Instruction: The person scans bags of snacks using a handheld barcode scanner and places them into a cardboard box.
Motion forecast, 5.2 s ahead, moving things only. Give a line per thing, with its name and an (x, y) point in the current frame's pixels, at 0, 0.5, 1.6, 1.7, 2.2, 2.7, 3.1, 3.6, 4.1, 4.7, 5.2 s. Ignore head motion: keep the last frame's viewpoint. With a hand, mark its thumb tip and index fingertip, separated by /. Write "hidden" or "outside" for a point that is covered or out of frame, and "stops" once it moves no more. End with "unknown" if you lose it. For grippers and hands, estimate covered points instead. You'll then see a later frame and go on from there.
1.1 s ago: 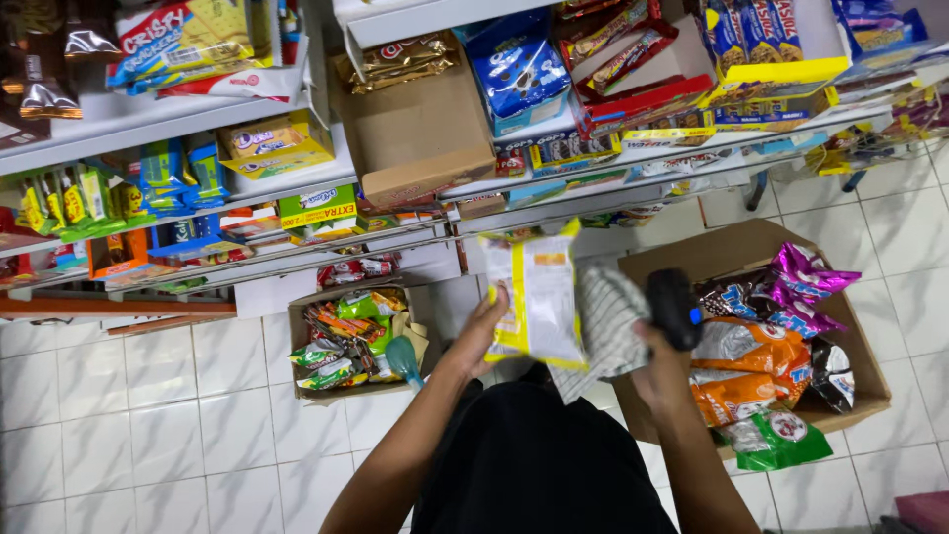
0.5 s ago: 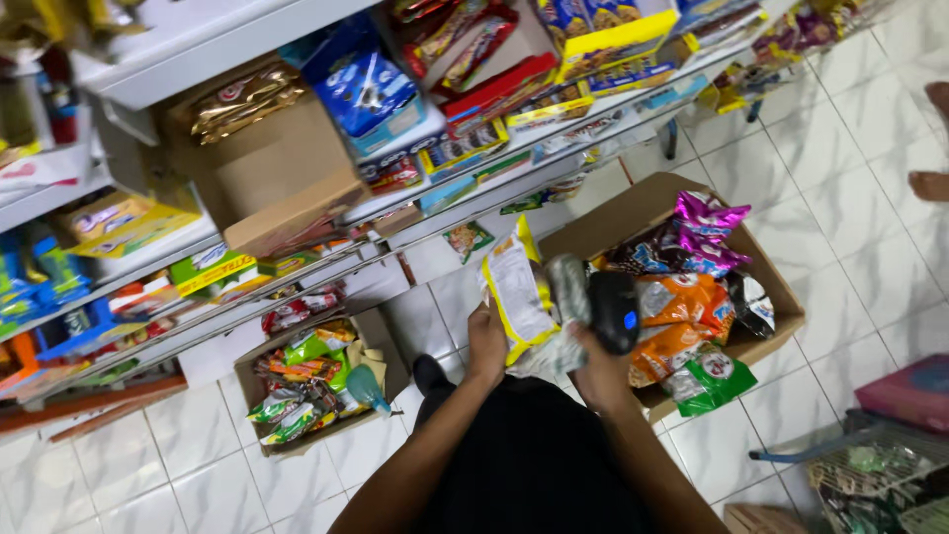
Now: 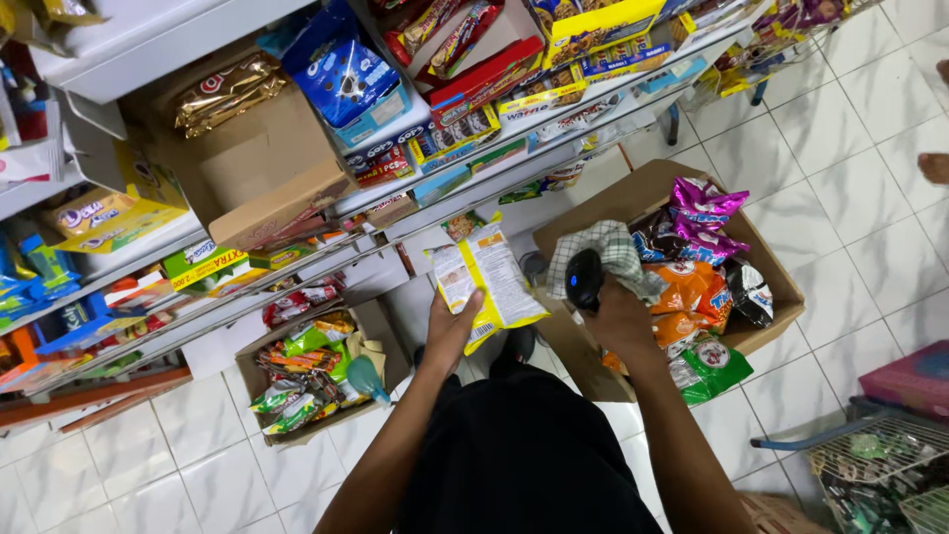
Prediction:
yellow Kacang Atom snack bag: (485, 283) (470, 278) (303, 329) (302, 330) (268, 329) (254, 339) (243, 344) (208, 326) (92, 281) hidden hidden
black handheld barcode scanner: (584, 280) (582, 280) (397, 296) (394, 301) (370, 332) (322, 405) (321, 395) (286, 299) (203, 210) hidden hidden
green and white checkered cloth: (605, 252) (586, 252) (453, 341) (453, 341) (453, 341) (453, 341) (453, 341) (453, 341) (453, 341) hidden hidden
left hand: (479, 292)/(472, 275) (475, 290)/(456, 267) (321, 385)/(290, 343) (321, 390)/(292, 343) (307, 380)/(278, 336) (296, 384)/(259, 343) (285, 389)/(251, 349) (254, 426)/(173, 370) (83, 379)/(79, 345) unknown
right hand: (585, 306)/(600, 281) (567, 304)/(586, 286) (374, 332)/(381, 310) (372, 335)/(380, 314) (351, 364)/(361, 361) (311, 441)/(332, 436) (310, 429)/(331, 427) (265, 352)/(269, 300) (201, 296)/(179, 211) unknown

